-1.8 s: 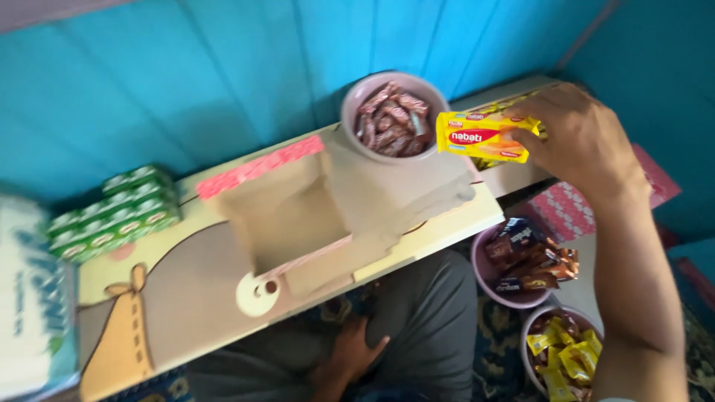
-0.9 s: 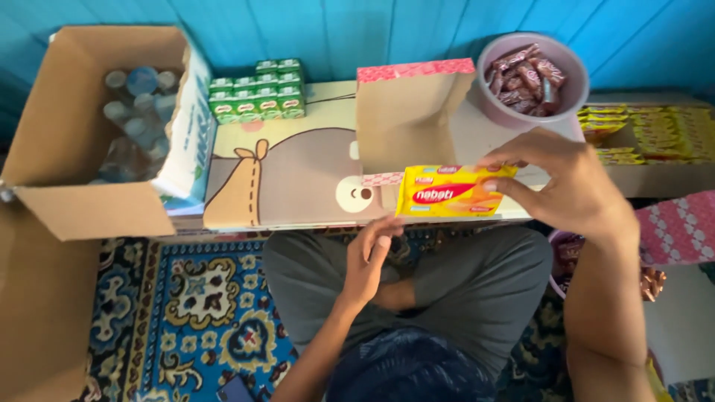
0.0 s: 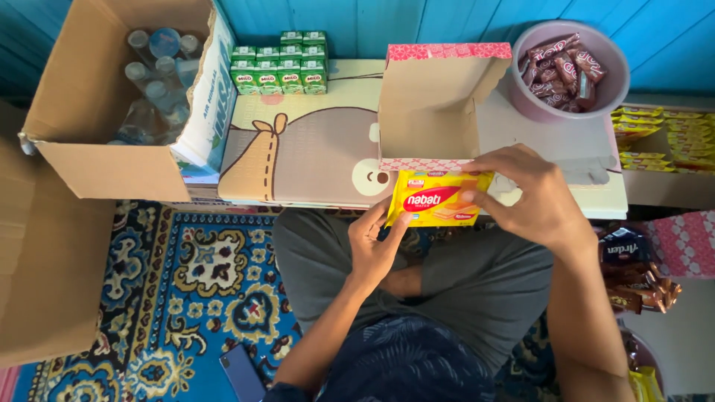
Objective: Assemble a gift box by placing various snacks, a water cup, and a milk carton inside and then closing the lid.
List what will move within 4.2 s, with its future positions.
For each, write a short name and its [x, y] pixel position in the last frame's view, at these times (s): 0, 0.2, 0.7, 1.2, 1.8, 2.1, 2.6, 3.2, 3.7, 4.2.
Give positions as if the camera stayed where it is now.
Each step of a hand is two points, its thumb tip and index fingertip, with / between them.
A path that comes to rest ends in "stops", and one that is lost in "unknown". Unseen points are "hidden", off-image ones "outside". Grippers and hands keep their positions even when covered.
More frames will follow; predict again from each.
yellow Nabati wafer packet: [438, 199] [437, 196] [429, 194] [434, 186] [446, 169] [449, 141] [429, 112] [412, 118] [407, 133] [406, 129]
left hand: [407, 222]/[402, 199] [410, 219]/[405, 199] [401, 216]/[394, 194] [374, 219]/[389, 189] [390, 249]/[381, 246] [389, 246]/[381, 248] [386, 247]/[381, 247] [393, 252]/[384, 258] [393, 251]/[384, 257] [376, 259]/[366, 266]
right hand: [465, 193]/[465, 167] [444, 221]/[456, 160] [421, 227]/[431, 161] [427, 217]/[436, 150] [444, 200]/[452, 131] [447, 173]/[456, 106] [428, 140]/[431, 83] [414, 138]/[412, 101] [409, 148]/[402, 114] [417, 146]/[411, 112]

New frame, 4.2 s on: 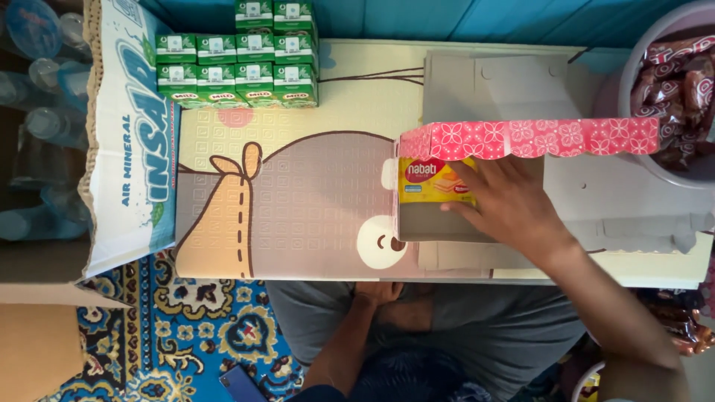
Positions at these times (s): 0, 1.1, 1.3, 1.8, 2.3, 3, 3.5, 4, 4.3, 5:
left hand: [382, 285]/[370, 289] [373, 284]/[362, 286] [373, 282]/[361, 285] [406, 272]/[393, 274] [405, 274]/[391, 276] [394, 270]/[389, 268] stops
right hand: [449, 205]/[447, 161] [414, 265]/[432, 204] [415, 263]/[433, 204] [416, 259]/[429, 203] [418, 259]/[428, 210] [492, 278]/[514, 258] [491, 259]/[538, 234] [491, 259]/[532, 231] stops

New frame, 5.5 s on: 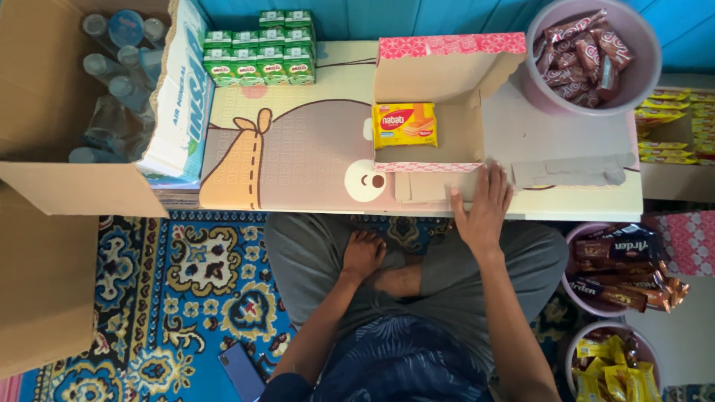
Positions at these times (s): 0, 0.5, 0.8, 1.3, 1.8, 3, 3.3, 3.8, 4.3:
clear water cup with blue Insar lid: hidden hidden hidden hidden [35, 169] [136, 163] [141, 160] [111, 130] [50, 100]
left hand: [385, 246]/[380, 244] [286, 251]/[284, 245] [267, 273]/[263, 270] [280, 277]/[267, 272] stops
right hand: [453, 192]/[483, 166] [467, 194]/[497, 165] [374, 188]/[372, 167] [163, 171]/[168, 169] [45, 113]/[43, 105] [133, 167]/[113, 159] [134, 160]/[128, 171] [110, 141]/[117, 144] [88, 141]/[70, 87]

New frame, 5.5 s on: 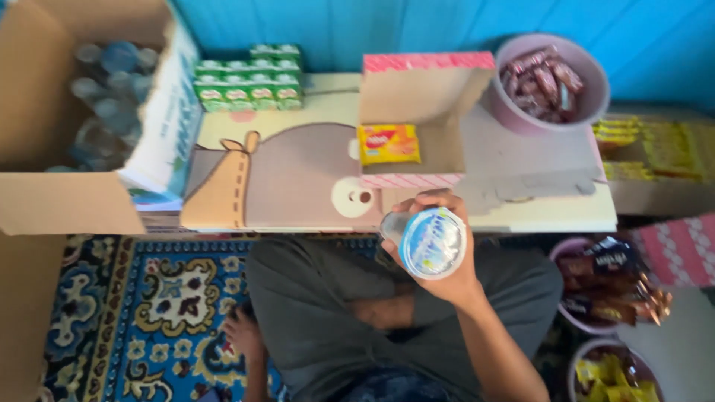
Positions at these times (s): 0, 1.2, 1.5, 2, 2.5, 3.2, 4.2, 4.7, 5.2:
clear water cup with blue Insar lid: [425, 239] [428, 242] [428, 237] [431, 238] [443, 245] [457, 241] [478, 174] [452, 145] [446, 136]
left hand: [253, 312]/[242, 307] [432, 259]/[419, 242] [428, 246]/[418, 221] [436, 249]/[421, 218] [445, 264]/[418, 212] [382, 263]/[380, 254] [383, 270]/[379, 276] [383, 275]/[380, 277] [388, 268]/[383, 275]
right hand: [387, 245]/[420, 206] [438, 266]/[422, 207] [418, 255]/[440, 204] [423, 255]/[447, 226] [436, 260]/[462, 233] [449, 253]/[471, 236] [462, 187]/[492, 186] [449, 150]/[469, 137] [443, 135]/[461, 122]

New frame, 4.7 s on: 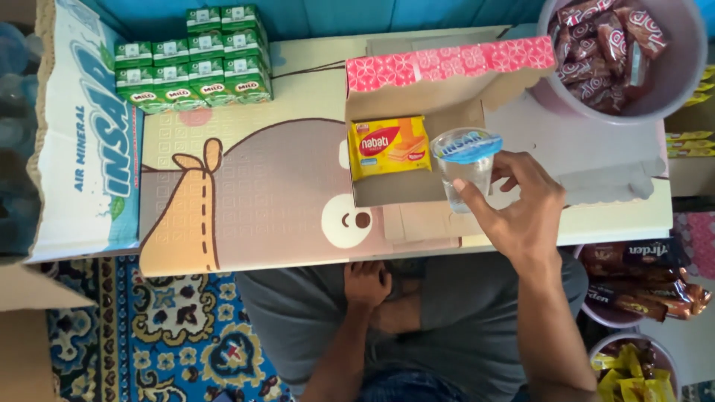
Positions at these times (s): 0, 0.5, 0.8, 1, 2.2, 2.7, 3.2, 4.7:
clear water cup with blue Insar lid: [466, 168] [458, 145] [456, 141] [454, 140] [451, 142] stops
left hand: [383, 271]/[379, 274] [388, 270]/[382, 277] [393, 276]/[383, 254] [393, 277]/[382, 254] [393, 277]/[381, 257] [392, 279]/[381, 260] [392, 279]/[380, 259] [384, 274]/[381, 274]
right hand: [462, 179]/[490, 161] [453, 149]/[480, 127] [449, 143]/[480, 151] [446, 141]/[478, 152] [437, 146]/[474, 145] [445, 168]/[459, 132] [459, 177]/[459, 138] [470, 184]/[480, 191]

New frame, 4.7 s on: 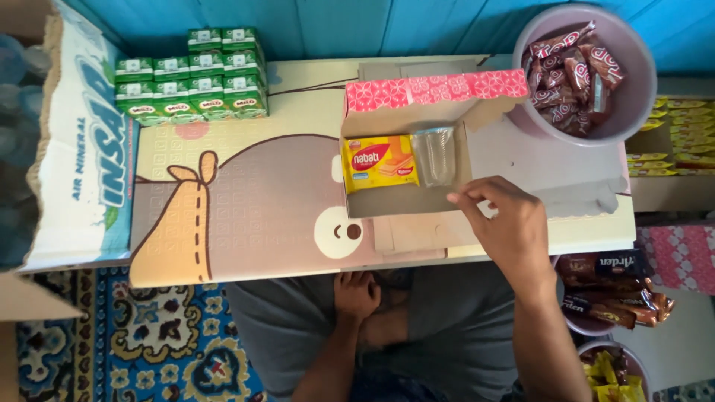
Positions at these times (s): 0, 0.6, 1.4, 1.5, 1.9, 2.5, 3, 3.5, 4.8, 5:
right hand: [455, 195]/[464, 202] [465, 230]/[486, 212] [446, 232]/[462, 208] [443, 232]/[461, 208] [443, 232]/[461, 209] [444, 233]/[462, 209] [445, 232]/[465, 206] [456, 236]/[475, 211] [680, 323]/[680, 327] [663, 329]/[668, 330]

